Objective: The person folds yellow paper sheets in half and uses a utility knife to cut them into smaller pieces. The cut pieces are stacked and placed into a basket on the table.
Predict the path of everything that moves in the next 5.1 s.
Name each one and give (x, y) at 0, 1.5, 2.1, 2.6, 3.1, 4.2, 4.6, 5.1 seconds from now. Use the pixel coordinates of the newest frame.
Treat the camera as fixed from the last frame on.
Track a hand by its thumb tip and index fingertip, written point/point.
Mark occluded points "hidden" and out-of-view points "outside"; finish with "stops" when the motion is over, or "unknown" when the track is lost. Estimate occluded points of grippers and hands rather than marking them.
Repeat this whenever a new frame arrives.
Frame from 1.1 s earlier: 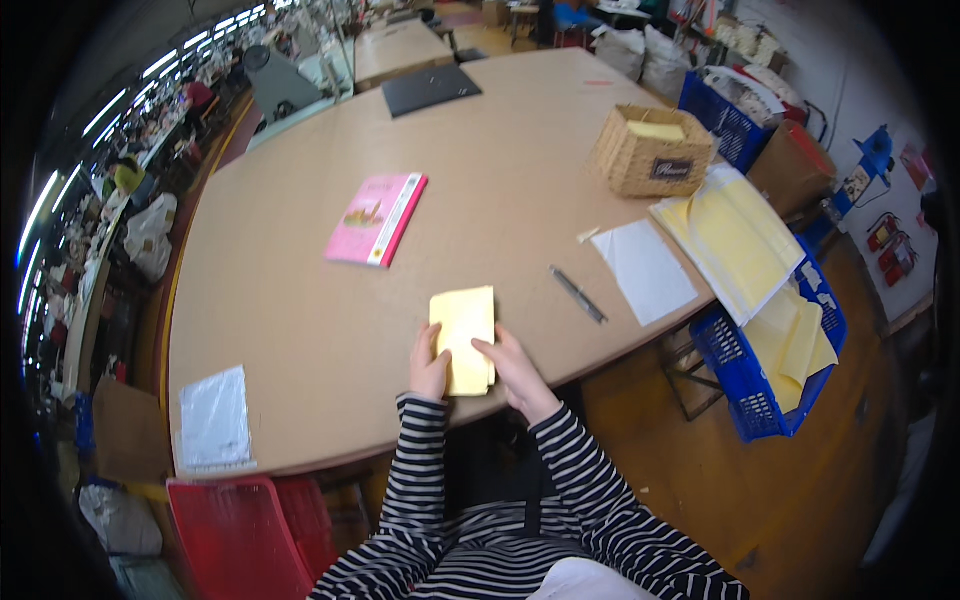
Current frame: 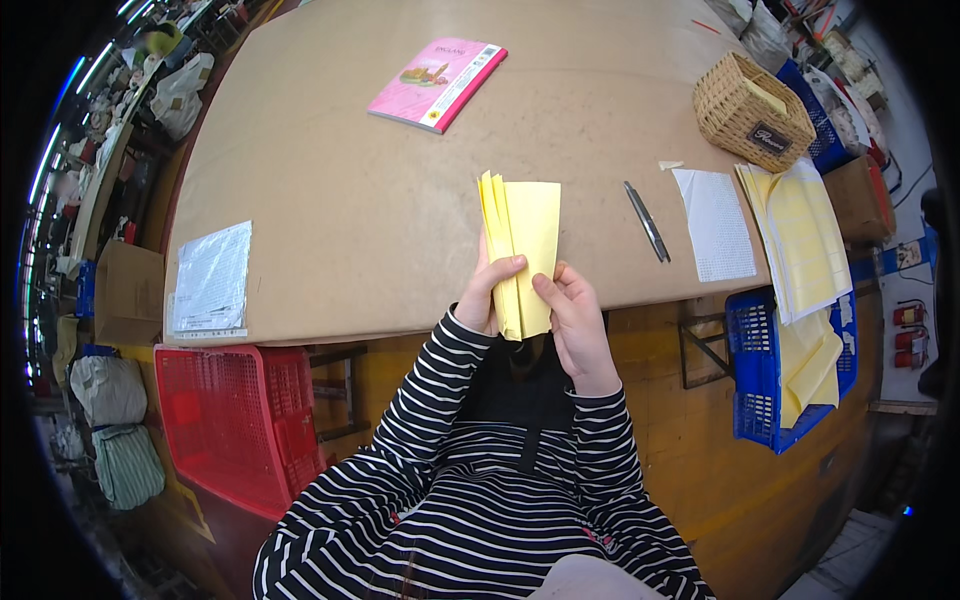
stack of cut yellow paper pieces: (521, 252) (534, 266) (542, 276) (553, 283) (494, 269) (532, 296) (546, 291) (525, 292)
left hand: (516, 252)/(522, 224) (526, 273)/(507, 222) (492, 268)/(521, 242) (507, 274)/(537, 249) (466, 247)/(526, 234) (505, 293)/(537, 277) (469, 282)/(516, 263) (484, 280)/(518, 265)
right hand: (538, 274)/(532, 270) (527, 322)/(534, 308) (569, 314)/(572, 300) (575, 302)/(558, 303) (685, 302)/(698, 273) (531, 336)/(537, 335) (582, 308)/(586, 305) (582, 305)/(610, 258)

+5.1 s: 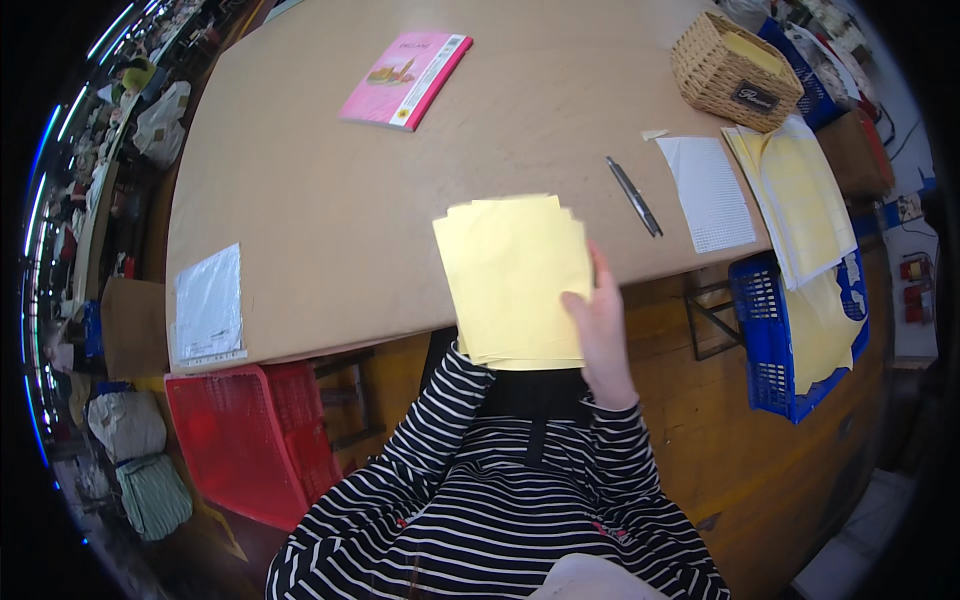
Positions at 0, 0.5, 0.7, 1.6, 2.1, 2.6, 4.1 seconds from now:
stack of cut yellow paper pieces: (514, 282) (513, 236) (508, 217) (771, 28) (730, 61) (741, 57) hidden
left hand: (471, 275)/(505, 256) (487, 252)/(488, 221) (490, 237)/(479, 204) (516, 235)/(522, 233) (508, 235)/(517, 235) (505, 231)/(513, 231) (470, 216)/(476, 216)
right hand: (572, 291)/(597, 239) (546, 257)/(561, 226) (539, 247)/(556, 214) (774, 49)/(776, 37) (738, 61)/(742, 71) (751, 76)/(770, 68) (792, 368)/(805, 366)

